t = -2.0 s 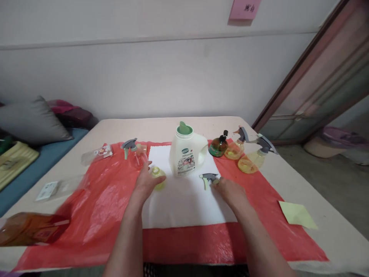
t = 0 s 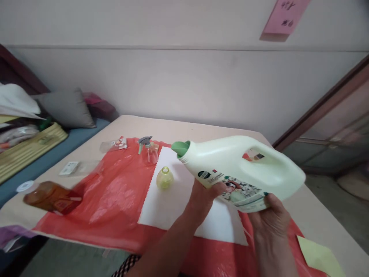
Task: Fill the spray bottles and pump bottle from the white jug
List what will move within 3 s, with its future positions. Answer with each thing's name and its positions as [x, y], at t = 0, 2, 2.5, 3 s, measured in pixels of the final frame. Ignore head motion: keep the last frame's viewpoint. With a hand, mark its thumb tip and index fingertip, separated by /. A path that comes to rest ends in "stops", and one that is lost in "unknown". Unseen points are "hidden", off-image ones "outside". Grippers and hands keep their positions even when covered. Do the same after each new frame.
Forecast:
left hand: [227, 182]/[219, 165] [180, 168]/[190, 166] stops
right hand: [262, 189]/[261, 171] [257, 198]/[277, 171] [264, 197]/[277, 178] [266, 198]/[277, 174]

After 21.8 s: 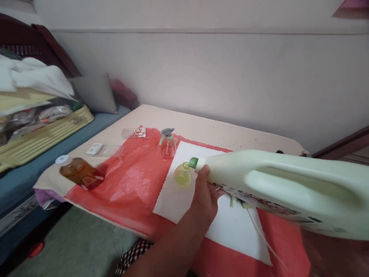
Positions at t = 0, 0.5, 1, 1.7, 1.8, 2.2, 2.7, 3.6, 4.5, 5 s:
white detergent jug with green spout: [285, 190] [272, 189] [233, 173] [236, 164] [234, 163] [231, 161] [229, 157] stops
round yellow spray bottle body: [183, 175] [183, 175] [183, 175] [183, 175] [183, 175] [183, 175] [183, 175] [197, 174] [233, 199] [242, 206]
gray and green spray head with tube: [238, 202] [238, 202] [238, 202] [244, 197] [242, 197] [243, 197] [288, 189] [351, 197] outside [300, 207]
left hand: [206, 164]/[217, 162] [226, 173]/[221, 168] [246, 181]/[215, 155] [232, 172]/[214, 145] [229, 170]/[214, 145] [225, 169]/[212, 145] [221, 166]/[209, 148] [202, 177]/[197, 163] [234, 214]/[234, 188] [246, 221]/[250, 191]

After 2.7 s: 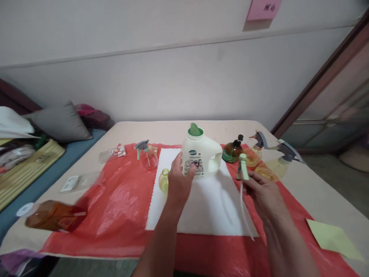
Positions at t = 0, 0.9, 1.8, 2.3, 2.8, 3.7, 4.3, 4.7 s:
round yellow spray bottle body: [164, 182] [175, 178] [211, 191] [217, 195] [214, 193] [217, 199] [218, 201] [220, 202]
gray and green spray head with tube: [243, 168] [275, 163] [335, 177] [246, 182] [228, 178] [222, 173] [226, 170] [230, 170]
left hand: [192, 165]/[181, 151] [180, 180]/[174, 168] [214, 204]/[211, 180] [223, 207]/[222, 179] [223, 201]/[217, 179] [226, 202]/[221, 183] [227, 203]/[223, 180] [229, 204]/[225, 182]
right hand: [239, 176]/[240, 176] [264, 168]/[266, 170] [295, 172]/[291, 162] [227, 187]/[223, 176] [216, 181]/[218, 174] [223, 178]/[215, 172] [225, 181]/[216, 174] [225, 181]/[216, 173]

